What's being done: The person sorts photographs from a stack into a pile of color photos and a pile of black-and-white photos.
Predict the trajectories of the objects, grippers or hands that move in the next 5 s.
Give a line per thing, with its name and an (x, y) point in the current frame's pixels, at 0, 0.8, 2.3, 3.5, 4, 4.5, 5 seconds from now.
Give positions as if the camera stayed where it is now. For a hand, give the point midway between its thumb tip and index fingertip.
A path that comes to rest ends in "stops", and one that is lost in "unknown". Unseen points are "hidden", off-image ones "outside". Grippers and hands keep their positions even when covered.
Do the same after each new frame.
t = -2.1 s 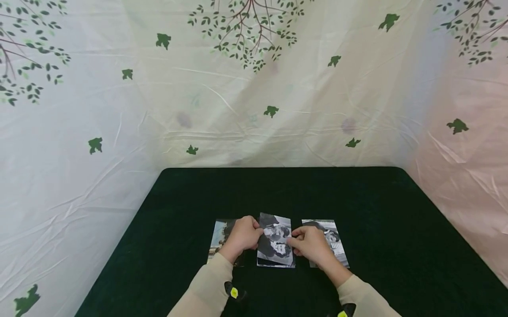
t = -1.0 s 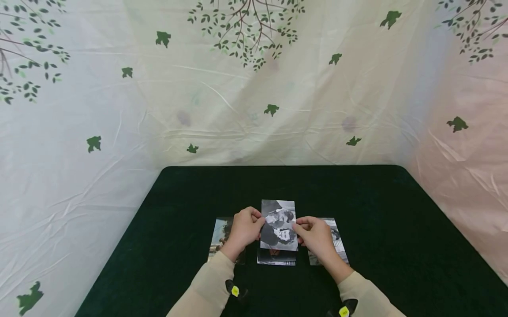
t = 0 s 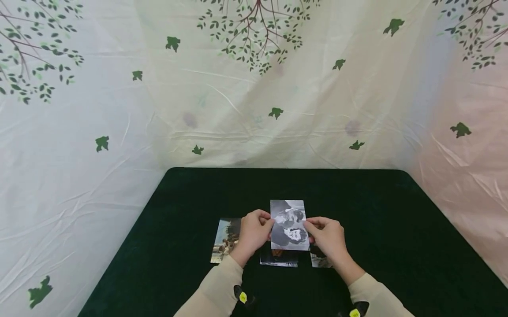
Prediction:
black-and-white close-up photo of two faces: (289, 225) (313, 228) (327, 243) (330, 246) stops
left hand: (273, 219) (298, 220) (312, 240) (314, 246) (314, 244) (310, 232) (266, 222)
right hand: (306, 222) (329, 222) (342, 240) (344, 244) (345, 243) (346, 239) (319, 236)

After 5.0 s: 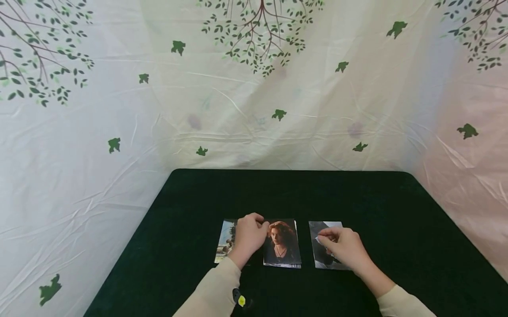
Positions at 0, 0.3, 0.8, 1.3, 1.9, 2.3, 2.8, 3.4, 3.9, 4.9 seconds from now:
color portrait photo of a red-haired woman: (282, 243) (282, 243) (281, 243) (282, 243) (281, 243) (280, 241) (281, 235) (281, 232) (280, 230) (269, 230)
left hand: (267, 220) (264, 228) (268, 237) (270, 239) (269, 238) (267, 234) (267, 226) (266, 223) (264, 222) (253, 222)
right hand: (319, 236) (300, 237) (293, 240) (294, 241) (294, 240) (293, 238) (294, 235) (297, 228) (296, 226) (287, 228)

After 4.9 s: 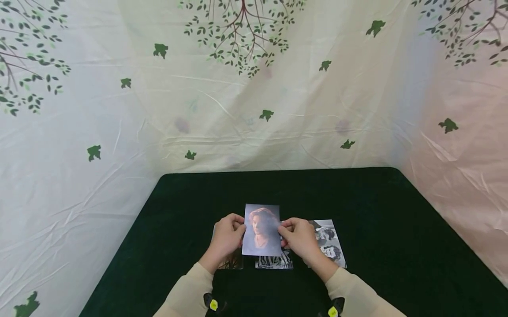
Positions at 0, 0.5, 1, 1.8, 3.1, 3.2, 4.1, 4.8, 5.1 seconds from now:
color portrait photo of a red-haired woman: (262, 230) (251, 231) (235, 235) (226, 243) stops
left hand: (245, 223) (235, 226) (220, 230) (212, 238) (214, 241) (214, 241) (214, 240) (234, 233) (258, 238)
right hand: (280, 227) (268, 229) (252, 235) (241, 242) (241, 245) (241, 245) (242, 245) (280, 233) (287, 237)

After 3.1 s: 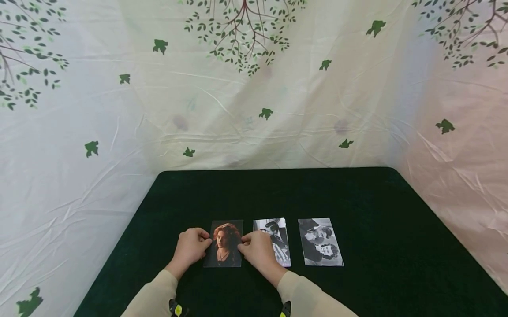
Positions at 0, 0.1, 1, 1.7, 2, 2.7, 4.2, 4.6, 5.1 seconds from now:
left hand: (212, 239) (212, 239) (212, 237) (232, 231) (256, 235) (262, 241) (262, 238) stops
right hand: (239, 243) (239, 243) (240, 242) (278, 231) (285, 234) stops

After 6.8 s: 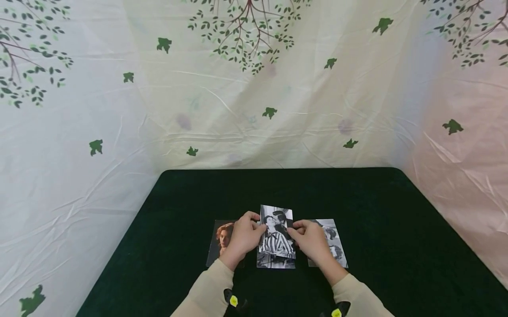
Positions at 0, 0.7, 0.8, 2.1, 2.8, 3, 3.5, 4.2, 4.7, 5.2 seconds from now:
black-and-white photo of a couple with a striped dress: (277, 232) (305, 233) (308, 234) (324, 242) stops
black-and-white photo of a busy group scene: (276, 262) (276, 262) (276, 262) (276, 262) (276, 262) (276, 262) (276, 262) (276, 262) (276, 262) (274, 242)
left hand: (264, 222) (288, 224) (290, 225) (307, 243) (308, 243) (308, 243) (307, 237) (258, 224) (258, 235) (262, 240)
right hand: (291, 227) (318, 227) (321, 227) (337, 237) (336, 239) (336, 239) (337, 239) (320, 232) (289, 237) (288, 241)

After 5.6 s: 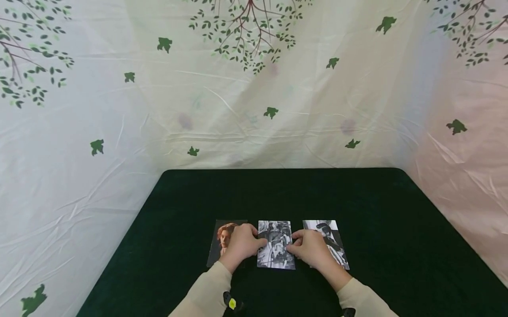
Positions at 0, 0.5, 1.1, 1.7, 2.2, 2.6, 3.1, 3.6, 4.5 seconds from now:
black-and-white photo of a busy group scene: (276, 245) (276, 244) (275, 243) (273, 241) (273, 238) (273, 234) (276, 230) (281, 228) (309, 223)
left hand: (264, 240) (263, 240) (262, 237) (260, 234) (259, 228) (259, 223) (261, 220) (265, 219) (293, 215)
right hand: (290, 242) (289, 240) (289, 240) (289, 239) (290, 237) (291, 233) (292, 228) (298, 222) (326, 218)

